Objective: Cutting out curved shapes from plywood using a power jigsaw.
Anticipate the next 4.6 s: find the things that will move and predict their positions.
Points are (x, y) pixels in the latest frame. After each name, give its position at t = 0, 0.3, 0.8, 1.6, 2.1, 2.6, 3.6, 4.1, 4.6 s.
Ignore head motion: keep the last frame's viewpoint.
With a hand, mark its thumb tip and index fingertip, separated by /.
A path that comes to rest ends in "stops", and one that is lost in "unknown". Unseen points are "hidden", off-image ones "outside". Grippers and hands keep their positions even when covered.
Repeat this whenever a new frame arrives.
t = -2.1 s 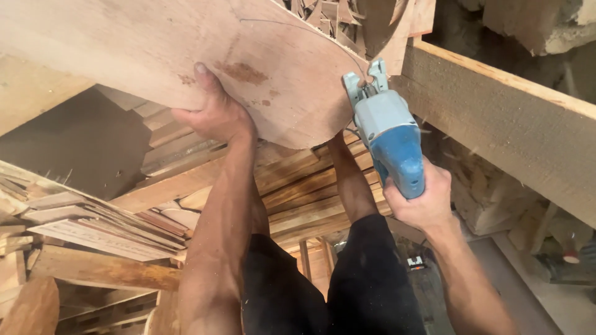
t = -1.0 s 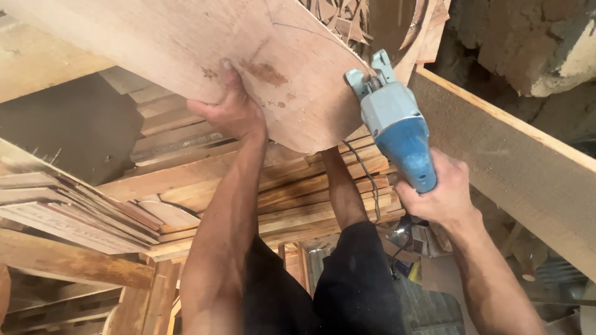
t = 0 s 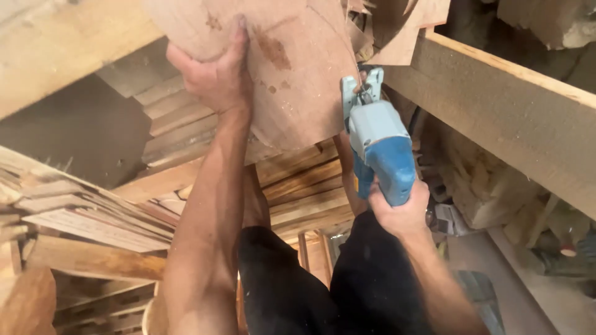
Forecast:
blue and grey power jigsaw: (380, 145) (378, 154) (379, 149) (382, 129) (382, 117) (381, 111) (370, 119) (364, 102) (364, 94)
plain plywood panel with brown stain: (261, 33) (266, 37) (267, 41) (268, 33) (271, 30) (273, 30) (280, 41) (279, 33) (276, 23)
left hand: (242, 21)/(187, 30) (242, 24)/(183, 31) (242, 27)/(182, 34) (241, 25)/(179, 32) (246, 24)/(183, 32) (250, 28)/(192, 34) (265, 38)/(200, 33) (266, 38)/(205, 37) (268, 35)/(204, 23)
right hand: (375, 186)/(378, 178) (373, 193)/(375, 186) (373, 188)/(374, 179) (381, 174)/(384, 166) (386, 166)/(389, 152) (388, 164)/(390, 150) (376, 166)/(379, 155) (373, 155)/(376, 139) (367, 149)/(370, 132)

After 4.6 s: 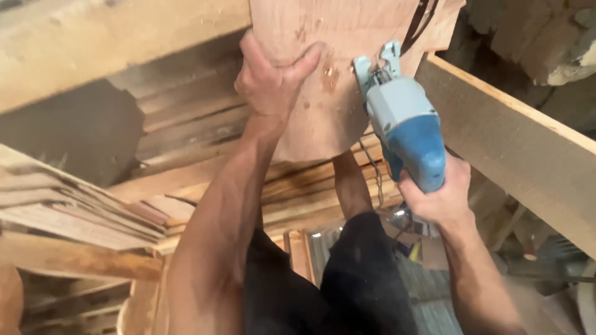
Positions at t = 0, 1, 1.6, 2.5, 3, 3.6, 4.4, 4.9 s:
blue and grey power jigsaw: (405, 125) (377, 122) (397, 96) (444, 66) (471, 47) (480, 28) outside outside
plain plywood panel with brown stain: (328, 48) outside outside outside outside outside outside outside
left hand: (317, 58)/(258, 40) (294, 34)/(255, 39) (291, 45)/(255, 50) (296, 48)/(260, 51) (300, 51)/(265, 55) (307, 52)/(272, 58) (313, 56)/(281, 63) (319, 53)/(286, 66)
right hand: (403, 175)/(407, 160) (359, 162)/(364, 153) (385, 140)/(394, 126) (432, 114)/(439, 96) (456, 105)/(463, 82) (469, 89)/(474, 72) (488, 53)/(490, 40) (520, 15)/outside

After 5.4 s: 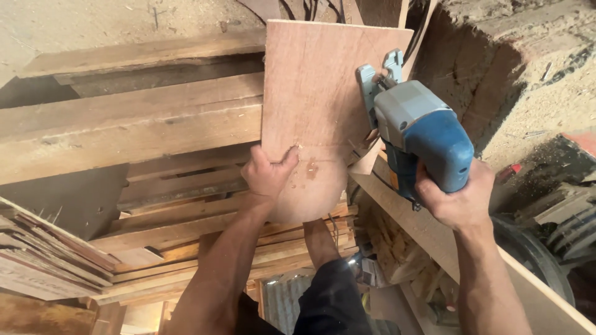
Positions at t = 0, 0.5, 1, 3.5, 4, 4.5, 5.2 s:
blue and grey power jigsaw: (417, 128) (420, 109) (419, 94) hidden hidden (354, 264) (386, 277)
plywood panel with black GLOBALPLY print: (33, 278) (33, 278) (33, 278) (33, 278) (33, 278) (33, 278) (233, 190)
left hand: (296, 148)/(268, 154) (297, 148)/(269, 152) (297, 146)/(269, 152) outside (35, 218)/(52, 200) (44, 290)/(55, 290) (324, 232)/(331, 227)
right hand: (421, 173)/(426, 158) (435, 161)/(438, 145) (435, 144)/(438, 125) unknown

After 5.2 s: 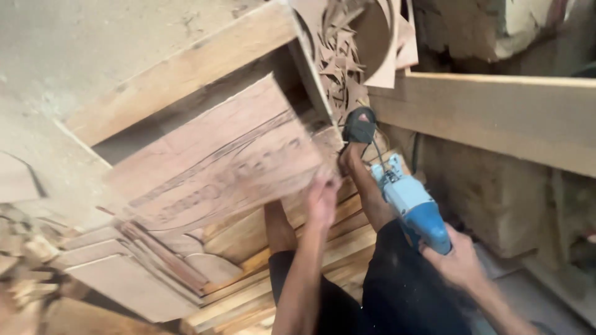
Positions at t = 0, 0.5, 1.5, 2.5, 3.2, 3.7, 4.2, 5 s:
blue and grey power jigsaw: (413, 207) (408, 172) (346, 149) (350, 149) (343, 151) (353, 146) (363, 141) (369, 126)
plywood panel with black GLOBALPLY print: (219, 160) (288, 98) (301, 95) (305, 89) (308, 82) (306, 87) (303, 86) (294, 83)
left hand: (320, 175)/(326, 171) (290, 97)/(242, 61) (307, 108)/(254, 57) (301, 119)/(255, 62) (304, 116)/(258, 60) (301, 118)/(255, 61) (300, 119)/(252, 64) (299, 117)/(250, 62)
right hand: (424, 249)/(426, 234) (407, 202)/(410, 194) (334, 166)/(342, 158) (341, 170)/(346, 163) (333, 173)/(339, 165) (343, 168)/(348, 160) (356, 162)/(360, 153) (366, 151)/(368, 144)

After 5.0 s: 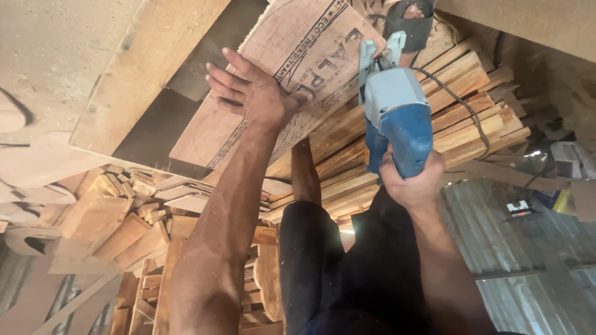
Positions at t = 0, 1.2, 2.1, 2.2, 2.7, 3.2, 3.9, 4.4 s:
blue and grey power jigsaw: (397, 114) (427, 132) (404, 121) (401, 121) (398, 115) (397, 112) (429, 115) (407, 120)
plywood panel with black GLOBALPLY print: (275, 84) (258, 99) (267, 76) (262, 79) (253, 79) (246, 82) (221, 49) (214, 48)
left hand: (309, 93)/(221, 55) (276, 85)/(208, 55) (338, 101)/(282, 39) (337, 104)/(283, 42) (334, 105)/(279, 43) (329, 103)/(279, 46) (175, 92)/(172, 93) (194, 56)/(196, 56)
right hand: (389, 155)/(392, 145) (427, 176)/(429, 162) (389, 164)/(394, 156) (387, 161)/(392, 154) (388, 158)/(394, 151) (391, 156)/(396, 146) (424, 156)/(426, 132) (398, 158)/(400, 141)

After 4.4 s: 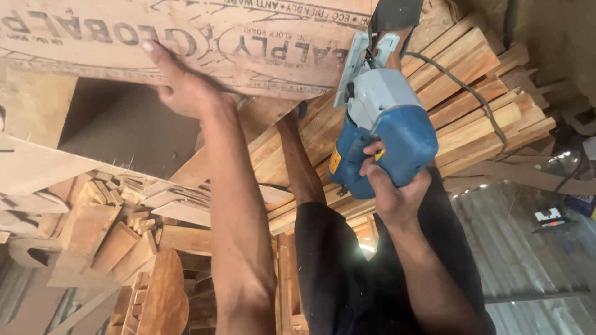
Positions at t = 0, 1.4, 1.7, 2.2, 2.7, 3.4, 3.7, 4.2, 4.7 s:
blue and grey power jigsaw: (384, 123) (374, 119) (376, 113) (386, 100) (390, 98) (373, 124) (378, 120) (392, 110) (389, 98)
plywood panel with black GLOBALPLY print: (172, 37) (168, 42) (174, 40) (169, 43) (170, 45) (186, 20) (185, 25) (187, 31) (187, 35)
left hand: (144, 44)/(156, 47) (154, 59)/(173, 81) (153, 59)/(178, 67) (156, 59)/(185, 70) (161, 60)/(188, 81) (139, 20)/(165, 45) (141, 20)/(169, 49) (141, 26)/(169, 50) (143, 31)/(168, 55)
right hand: (374, 165)/(376, 146) (359, 165)/(365, 149) (362, 161)/(368, 143) (376, 150)/(379, 136) (381, 153)/(381, 142) (362, 167)/(366, 153) (366, 162)/(372, 146) (383, 159)/(386, 144) (390, 150)/(389, 140)

